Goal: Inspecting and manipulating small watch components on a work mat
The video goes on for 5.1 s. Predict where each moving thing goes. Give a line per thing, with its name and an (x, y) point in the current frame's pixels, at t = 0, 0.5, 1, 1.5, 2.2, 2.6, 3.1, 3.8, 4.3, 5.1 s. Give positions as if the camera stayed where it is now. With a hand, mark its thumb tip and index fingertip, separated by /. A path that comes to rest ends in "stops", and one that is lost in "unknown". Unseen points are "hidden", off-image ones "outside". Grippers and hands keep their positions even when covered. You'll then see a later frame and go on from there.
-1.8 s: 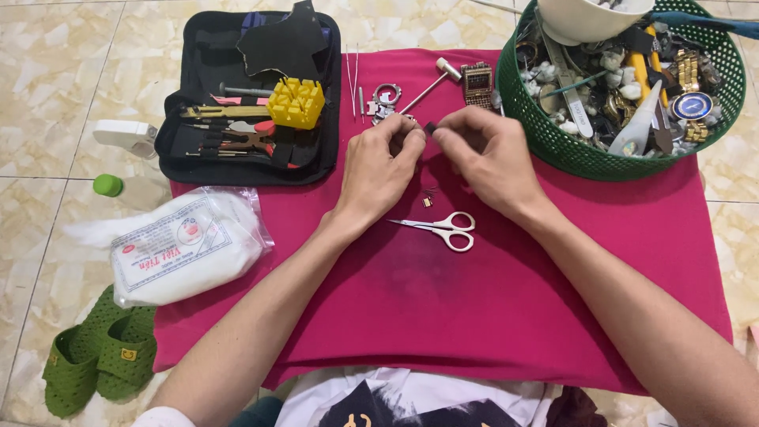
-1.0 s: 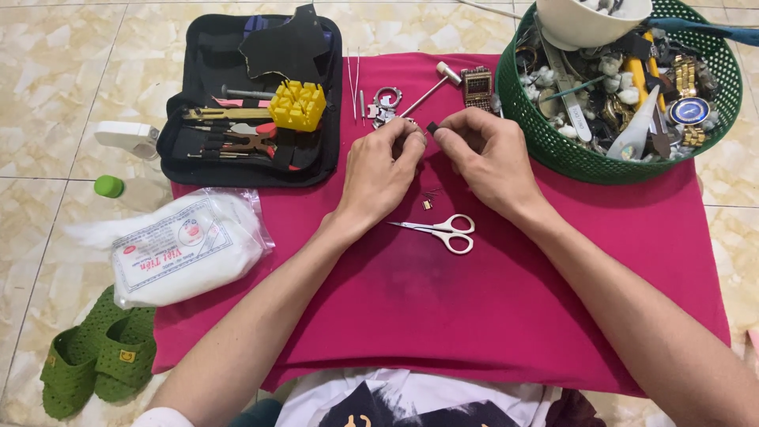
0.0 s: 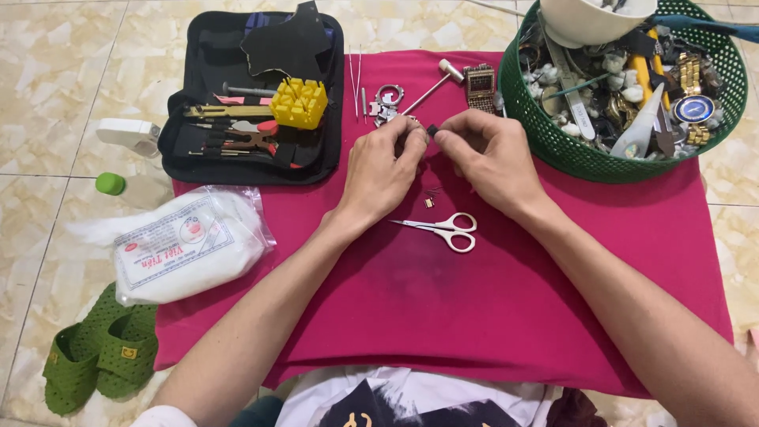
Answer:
small black sandpaper piece: (432, 130) (431, 130) (433, 127) (431, 132) (443, 118) (433, 128) stops
right hand: (442, 137)/(435, 134) (439, 135)/(434, 135) (444, 131)/(436, 132) (442, 139)/(434, 137) (453, 126)/(445, 124) (443, 132)/(437, 130) stops

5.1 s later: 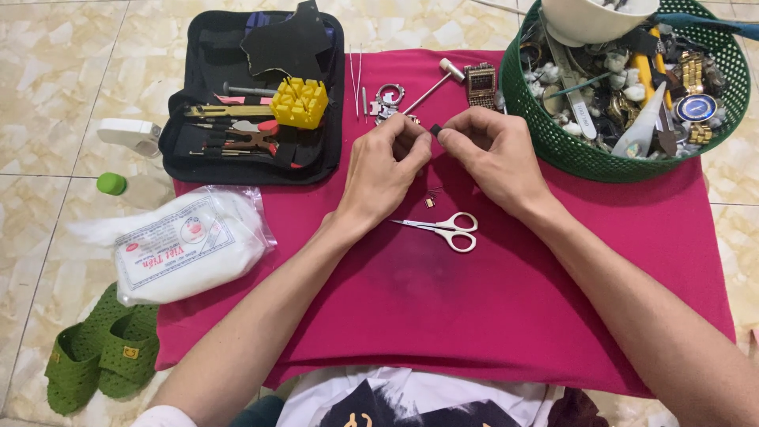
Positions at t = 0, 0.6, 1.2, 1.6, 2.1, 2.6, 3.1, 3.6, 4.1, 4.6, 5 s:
small black sandpaper piece: (435, 129) (435, 126) (434, 129) (445, 117) (450, 116) (456, 109) (457, 108) (455, 109) (451, 113) (445, 121) (436, 131)
tiny metal watch pin: hidden hidden hidden (438, 187) (438, 187) (438, 187) (430, 172) (422, 156) (414, 141) (427, 130) (429, 130)
left hand: (427, 138)/(428, 142) (427, 136)/(428, 142) (428, 138)/(429, 142) (424, 135)/(427, 139) (410, 132)/(411, 127) (439, 154)/(435, 145) (443, 189)/(438, 182) (444, 187)/(434, 176) (432, 144)/(432, 139) (427, 134)/(422, 121) (424, 133)/(417, 117)
right hand: (443, 130)/(438, 131) (444, 130)/(438, 132) (444, 134)/(440, 133) (453, 125)/(448, 125) (460, 122)/(454, 123) (464, 118)/(459, 118) (465, 116)/(460, 118) (461, 118)/(457, 120) (459, 123)/(455, 124) (453, 130)/(449, 131) (444, 136)/(440, 134)

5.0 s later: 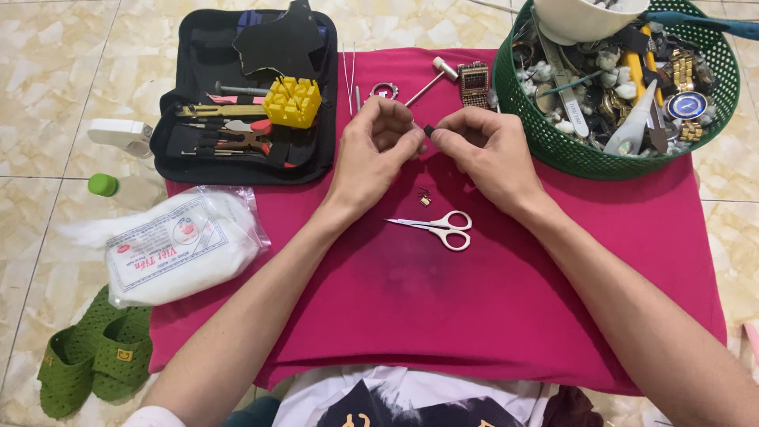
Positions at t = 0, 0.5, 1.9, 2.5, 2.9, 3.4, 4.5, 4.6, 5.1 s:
left hand: (417, 133)/(410, 117) (418, 135)/(411, 115) (418, 134)/(405, 128) (420, 134)/(399, 135) (418, 131)/(395, 137) (418, 131)/(393, 136) (418, 129)/(388, 140) stops

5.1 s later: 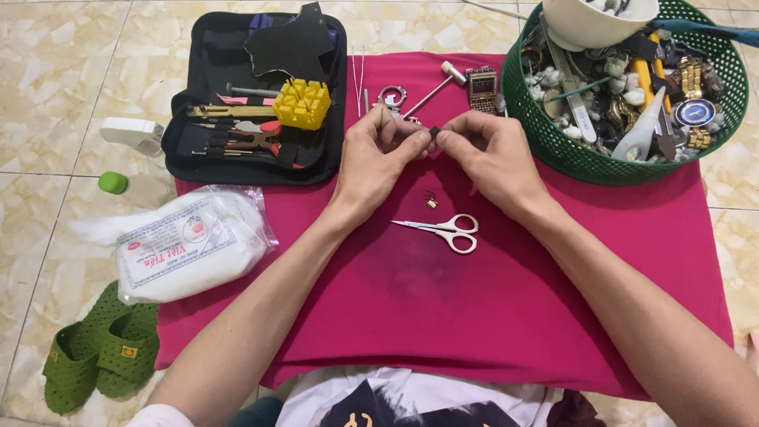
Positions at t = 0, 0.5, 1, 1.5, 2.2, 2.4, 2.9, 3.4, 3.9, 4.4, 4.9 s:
left hand: (428, 133)/(395, 142) (423, 130)/(395, 141) (420, 136)/(411, 134) (425, 137)/(419, 126) (422, 137)/(415, 122) (421, 135)/(413, 125) (422, 137)/(417, 129) stops

